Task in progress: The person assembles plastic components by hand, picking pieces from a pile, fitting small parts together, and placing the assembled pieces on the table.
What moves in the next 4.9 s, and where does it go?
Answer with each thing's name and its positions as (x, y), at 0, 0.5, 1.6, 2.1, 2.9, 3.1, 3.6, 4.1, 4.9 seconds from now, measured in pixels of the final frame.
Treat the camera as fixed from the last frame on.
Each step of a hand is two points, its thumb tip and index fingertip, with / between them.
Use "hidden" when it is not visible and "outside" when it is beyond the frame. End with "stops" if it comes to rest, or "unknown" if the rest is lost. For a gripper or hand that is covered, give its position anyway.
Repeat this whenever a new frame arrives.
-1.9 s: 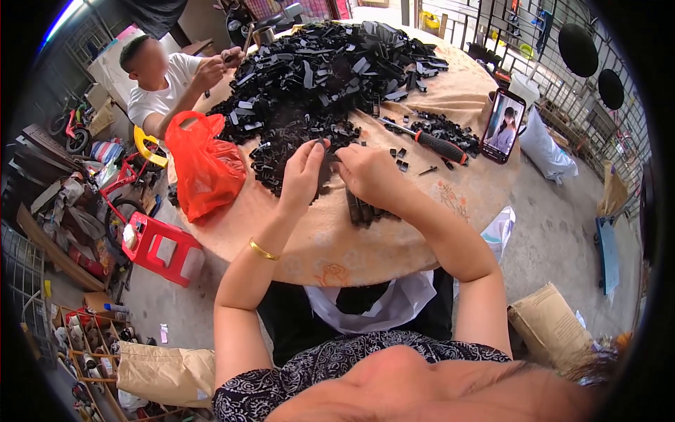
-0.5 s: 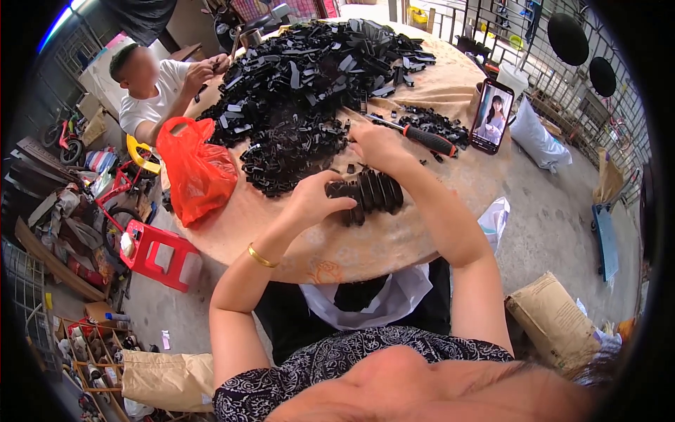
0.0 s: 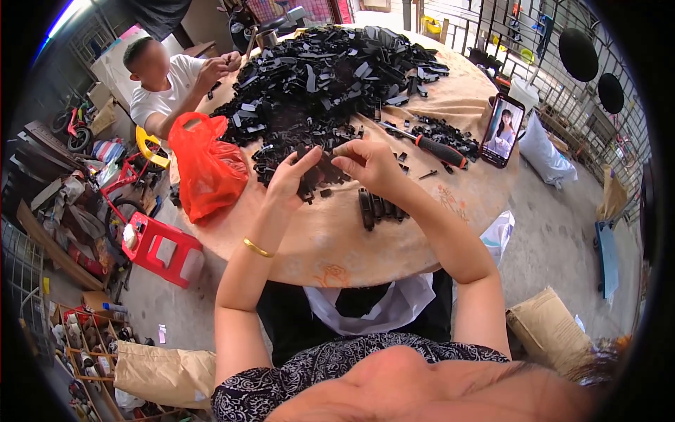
black plastic clip: (327, 169) (328, 171) (312, 177) hidden hidden hidden hidden hidden hidden
black plastic clip: (366, 209) (366, 209) (366, 209) (366, 209) (336, 169) (337, 167) (335, 169) (331, 175) (365, 190)
left hand: (316, 150)/(317, 151) (316, 145)/(324, 149) (298, 142)/(301, 141) (379, 333)/(396, 316) (347, 172)/(339, 162) (326, 151)/(335, 151) (324, 150)/(336, 149) (326, 151)/(331, 153) (379, 194)/(362, 175)
right hand: (336, 162)/(338, 157) (335, 158)/(338, 157) (335, 187)/(327, 164) (359, 150)/(348, 136) (354, 149)/(348, 135) (346, 153)/(339, 146) (344, 158)/(338, 148) (342, 178)/(344, 173) (383, 150)/(380, 142)

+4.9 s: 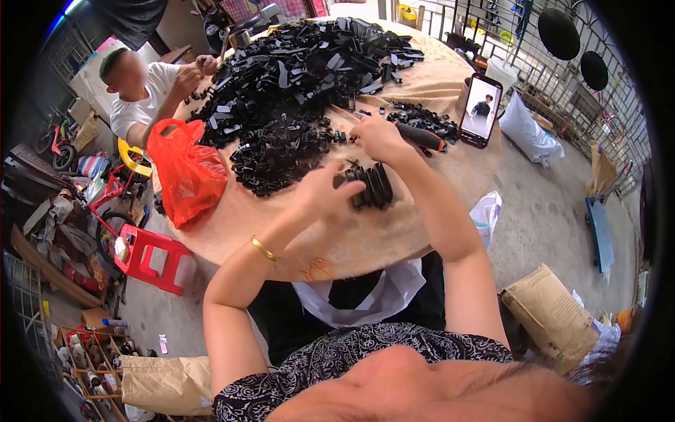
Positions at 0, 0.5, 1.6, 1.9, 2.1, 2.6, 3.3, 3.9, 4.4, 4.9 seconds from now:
black plastic clip: (341, 181) (294, 162) (289, 162) (314, 167) (338, 185) (306, 167) (298, 163) (298, 159) (298, 161) (290, 172)
black plastic clip: (356, 190) (303, 169) (298, 170) (315, 185) (341, 190) (310, 171) (298, 168) (296, 168) (297, 173) (294, 175)
black plastic clip: (369, 188) (369, 188) (369, 188) (369, 188) (349, 197) (317, 171) (306, 164) (305, 165) (304, 172) (302, 174)
left hand: (358, 185)/(340, 167) (306, 147)/(312, 153) (295, 139)/(299, 152) (335, 168)/(332, 166) (350, 194)/(333, 178) (330, 174)/(322, 161) (298, 142)/(308, 141) (300, 143)/(306, 141) (305, 146)/(306, 146) (303, 150)/(307, 146)
right hand: (360, 140)/(356, 132) (324, 152)/(319, 139) (318, 185)/(324, 176) (367, 174)/(380, 167) (351, 181)/(357, 178) (345, 144)/(342, 133) (317, 150)/(310, 145) (321, 150)/(331, 153) (325, 175)/(326, 170) (334, 143)/(333, 137)

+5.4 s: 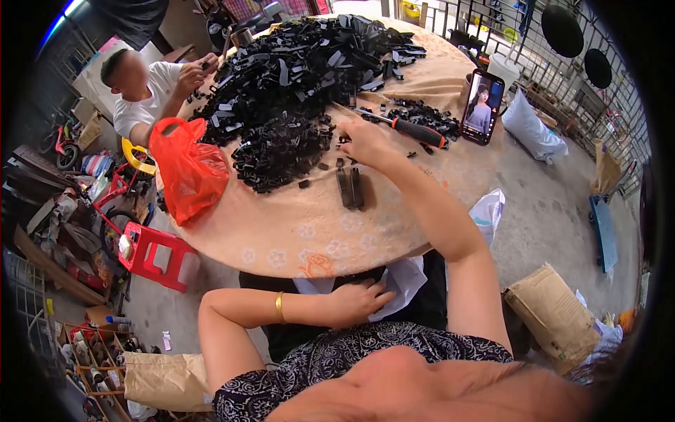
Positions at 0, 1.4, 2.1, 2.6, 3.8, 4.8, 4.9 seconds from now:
black plastic clip: (345, 188) (305, 156) (303, 168) (316, 174) (299, 165) (294, 159) (295, 158)
black plastic clip: (356, 188) (356, 188) (356, 188) (356, 188) (301, 163) stops
left hand: (372, 315)/(391, 295) (301, 138)/(313, 142) (301, 140)/(304, 147) (325, 149)/(329, 154) (305, 141)/(317, 141) (305, 144)/(303, 141) (302, 142)/(300, 139)
right hand: (344, 148)/(342, 130) (327, 151)/(325, 141) (324, 174)/(327, 170) (355, 140)/(359, 140) (328, 156)/(320, 142) (330, 179)/(329, 175) (329, 182)/(327, 176)

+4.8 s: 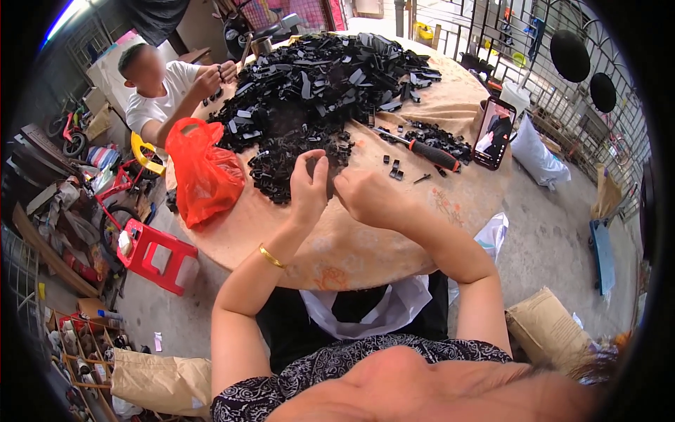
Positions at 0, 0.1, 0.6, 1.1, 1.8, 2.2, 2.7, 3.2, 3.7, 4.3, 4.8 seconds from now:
black plastic clip: (322, 172) (322, 171) (350, 216) hidden hidden hidden hidden hidden hidden hidden hidden
black plastic clip: (330, 179) (332, 180) (365, 226) hidden hidden hidden hidden hidden hidden hidden hidden
handful of black plastic pieces: hidden hidden hidden hidden (357, 77) (344, 75) (344, 66) (335, 96) (356, 126) stops
left hand: (324, 158)/(322, 155) (322, 156)/(319, 153) (365, 225)/(370, 216) (378, 310)/(401, 286) (324, 71)/(303, 72) (330, 69)/(320, 72) (344, 76)/(335, 74) (317, 123)/(314, 105) (365, 176)/(365, 148) (364, 171)/(355, 151) (362, 167)/(359, 145)
right hand: (346, 195)/(346, 191) (345, 197)/(343, 191) (379, 133)/(378, 122) (401, 111)/(405, 111) (395, 61)/(404, 72) (366, 60)/(374, 73) (347, 68)/(350, 77) (342, 106)/(341, 80) (401, 74)/(404, 74) (330, 94)/(339, 98) (379, 102)/(375, 95)

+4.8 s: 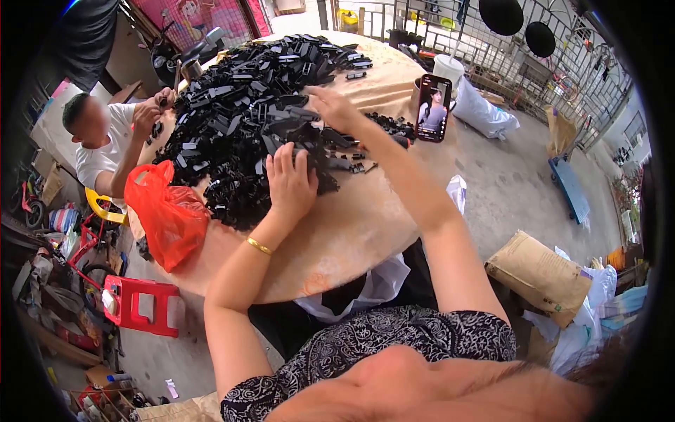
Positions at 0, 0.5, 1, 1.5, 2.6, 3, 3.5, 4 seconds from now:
screwdriver with black and orange handle: (374, 136) (373, 140) (421, 145) (410, 126) (406, 167) (427, 152) stops
left hand: (311, 171)/(303, 151) (304, 155)/(302, 145) (342, 202)/(342, 181) (334, 202)/(336, 181) (332, 209)/(336, 186) stops
right hand: (313, 105)/(308, 99) (379, 141)/(372, 134) (419, 151)/(421, 142) (410, 132)/(412, 128) (409, 168)/(408, 161) (428, 150)/(425, 141) (390, 122)/(391, 118) (369, 128)/(365, 122)

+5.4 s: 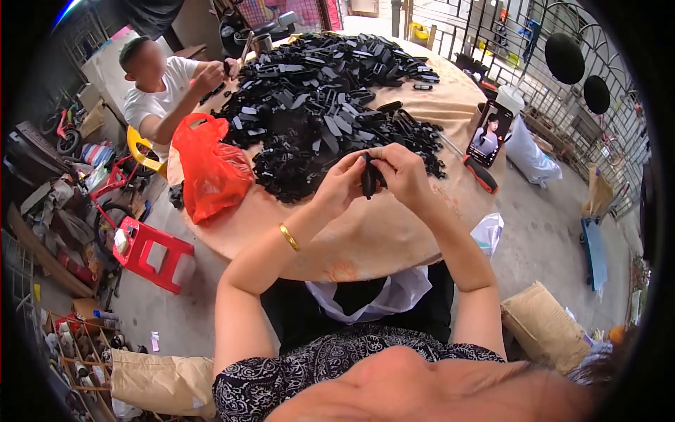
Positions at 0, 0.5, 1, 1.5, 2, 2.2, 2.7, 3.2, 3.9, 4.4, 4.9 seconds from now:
black plastic clip: (368, 177) (367, 179) (361, 188) (379, 212) (374, 223) stops
black plastic clip: hidden hidden hidden hidden hidden (347, 155) (367, 173) (367, 172) (389, 195) (382, 225) (382, 225)
left hand: (362, 159)/(373, 155) (357, 162)/(368, 156) (354, 164)/(362, 159) (357, 165)/(352, 155) (341, 167)/(339, 142) (352, 162)/(348, 148) (361, 167)/(368, 154) (362, 167)/(366, 151) (363, 195)/(367, 177) (361, 208)/(368, 196) (336, 160)/(334, 140)
right hand: (378, 162)/(375, 153) (376, 170)/(376, 162) (365, 184)/(366, 168) (375, 214)/(378, 203) (431, 173)/(433, 168) (428, 167)/(429, 161) (376, 161)/(377, 152) (379, 169)/(375, 156) (391, 203)/(390, 184) (400, 209)/(404, 206) (439, 174)/(442, 169)

